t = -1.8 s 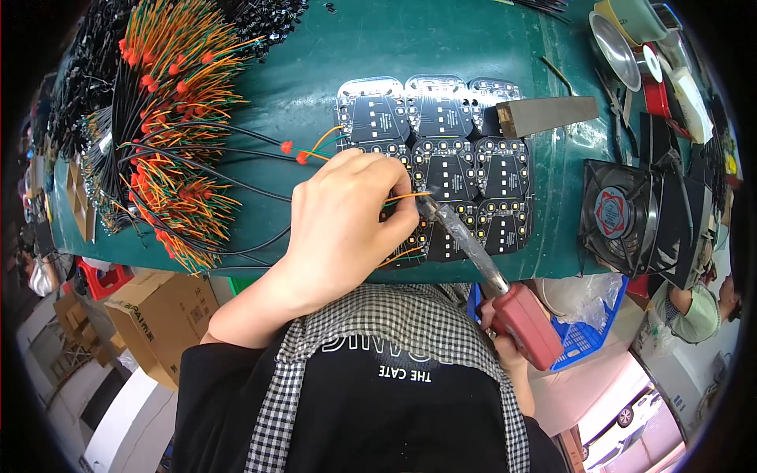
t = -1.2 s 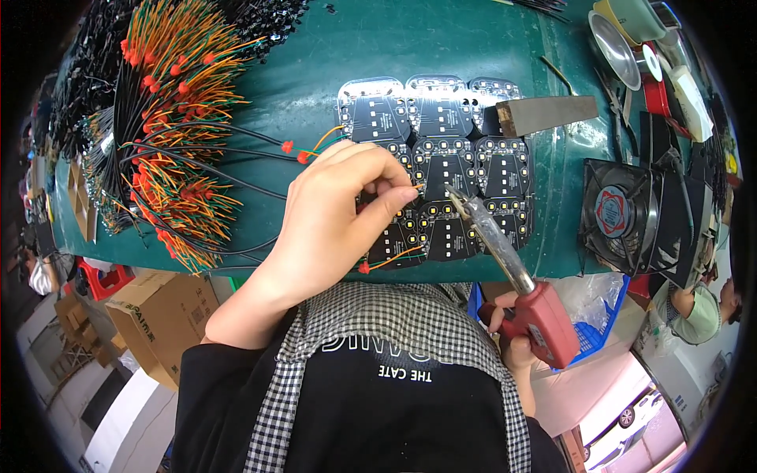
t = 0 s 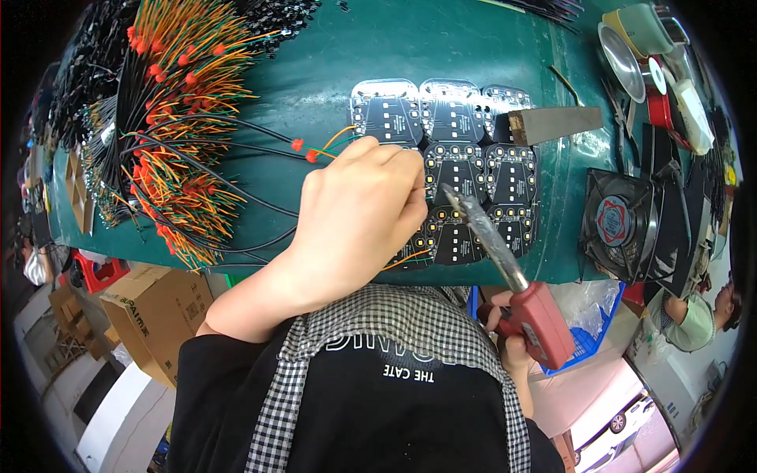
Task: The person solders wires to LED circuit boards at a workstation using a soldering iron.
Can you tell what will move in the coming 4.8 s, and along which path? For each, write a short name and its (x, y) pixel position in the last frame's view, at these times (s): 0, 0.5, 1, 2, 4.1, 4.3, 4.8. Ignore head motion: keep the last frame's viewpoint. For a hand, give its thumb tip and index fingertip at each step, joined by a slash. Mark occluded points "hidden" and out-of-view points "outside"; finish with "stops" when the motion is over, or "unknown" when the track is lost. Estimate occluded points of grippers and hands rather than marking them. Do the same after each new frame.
red soldering gun: (526, 296) (547, 282) (543, 282) (528, 252) hidden (618, 276) (527, 262)
black cable with orange and green leads: (266, 203) (258, 178) stops
black cable with orange and green leads: hidden hidden hidden (287, 110) (316, 73) (300, 92) (294, 109)
left hand: (409, 192)/(407, 189) (249, 85)/(243, 52) (352, 71)/(348, 62) (396, 158)/(420, 135) (422, 133)/(435, 126) (404, 143)/(425, 130) (402, 167)/(424, 134)
right hand: (503, 345)/(507, 287) (535, 338)/(526, 281) (528, 335)/(522, 273) (512, 310)/(511, 248) unknown

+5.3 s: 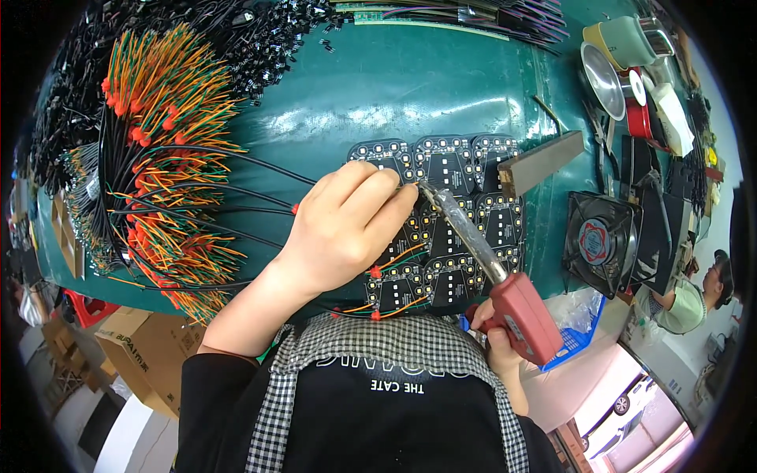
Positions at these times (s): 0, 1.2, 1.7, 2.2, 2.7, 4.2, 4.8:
red soldering gun: (505, 284) (506, 289) (498, 290) (496, 285) (547, 279) (523, 277) (532, 286)
black cable with orange and green leads: (274, 168) (274, 175) (272, 176) (275, 172) (277, 165) (295, 184) (295, 184)
left hand: (390, 215)/(407, 186) (388, 221)/(411, 193) (388, 220)/(410, 190) (392, 217)/(412, 187) (404, 218)/(412, 195) (454, 177)/(447, 167) (453, 176)/(445, 167)
right hand: (466, 328)/(493, 283) (482, 339)/(497, 283) (466, 334)/(490, 286) (468, 332)/(490, 283) (533, 329)/(527, 281) (493, 322)/(512, 271) (501, 327)/(514, 278)

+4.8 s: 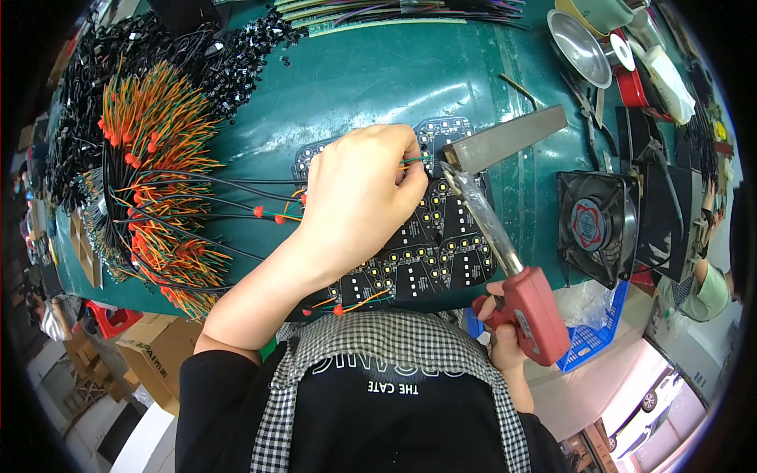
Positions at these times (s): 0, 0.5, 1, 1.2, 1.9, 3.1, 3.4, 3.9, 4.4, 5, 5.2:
red soldering gun: (520, 279) (518, 277) (510, 275) (508, 273) (512, 275) (550, 273) (556, 270) (549, 280) (553, 283) (549, 297) (533, 313)
black cable with orange and green leads: (279, 181) (278, 180) (281, 186) (282, 185) (281, 184) (302, 175) (294, 185) stops
black cable with orange and green leads: hidden hidden hidden hidden hidden hidden hidden hidden hidden (290, 203) (282, 222)
left hand: (411, 167)/(401, 159) (409, 170)/(405, 160) (413, 175)/(406, 169) (412, 175)/(405, 170) (413, 170)/(400, 168) (420, 166)/(407, 163) (208, 130)/(199, 121) (149, 144)/(142, 138) (152, 145)/(150, 136) (402, 228)/(432, 205) (390, 249)/(421, 222)
right hand: (484, 325)/(502, 272) (489, 329)/(507, 268) (481, 328)/(503, 270) (475, 326)/(502, 270) (486, 329)/(505, 267) (526, 322)/(539, 271) (534, 320)/(546, 273) (526, 334)/(537, 280) (529, 337)/(542, 283) (524, 350)/(537, 294) (514, 368)/(514, 310)

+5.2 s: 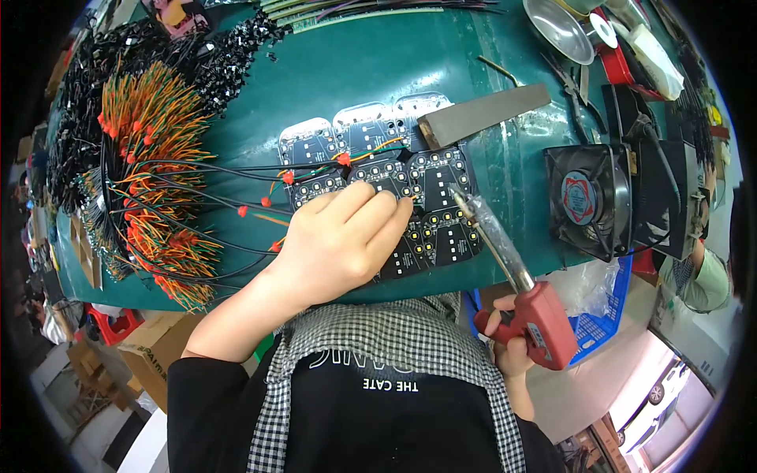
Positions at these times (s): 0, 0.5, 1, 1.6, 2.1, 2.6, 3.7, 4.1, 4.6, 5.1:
red soldering gun: (529, 293) (513, 299) (502, 296) (511, 299) (500, 302) (535, 289) (531, 311) (532, 313) (517, 329) (504, 326)
black cable with orange and green leads: (270, 209) (273, 213) (271, 215) (273, 217) (279, 223) hidden (278, 233) stops
black cable with orange and green leads: hidden hidden hidden hidden hidden hidden (242, 287) (237, 291) (274, 297) (277, 295)
left hand: (375, 229)/(403, 200) (377, 234)/(403, 205) (379, 232)/(403, 204) (384, 234)/(407, 205) (389, 232)/(411, 205) (399, 241)/(410, 214) (394, 244)/(404, 236) (394, 260)/(400, 256) (387, 280)/(415, 256) (391, 275)/(418, 252)
right hand: (512, 351)/(509, 292) (493, 346)/(494, 297) (474, 347)/(493, 295) (490, 343)/(493, 299) (475, 346)/(497, 297) (516, 342)/(517, 292) (511, 361)/(516, 306) (514, 365)/(515, 309) (503, 374)/(494, 328) (476, 371)/(494, 321)

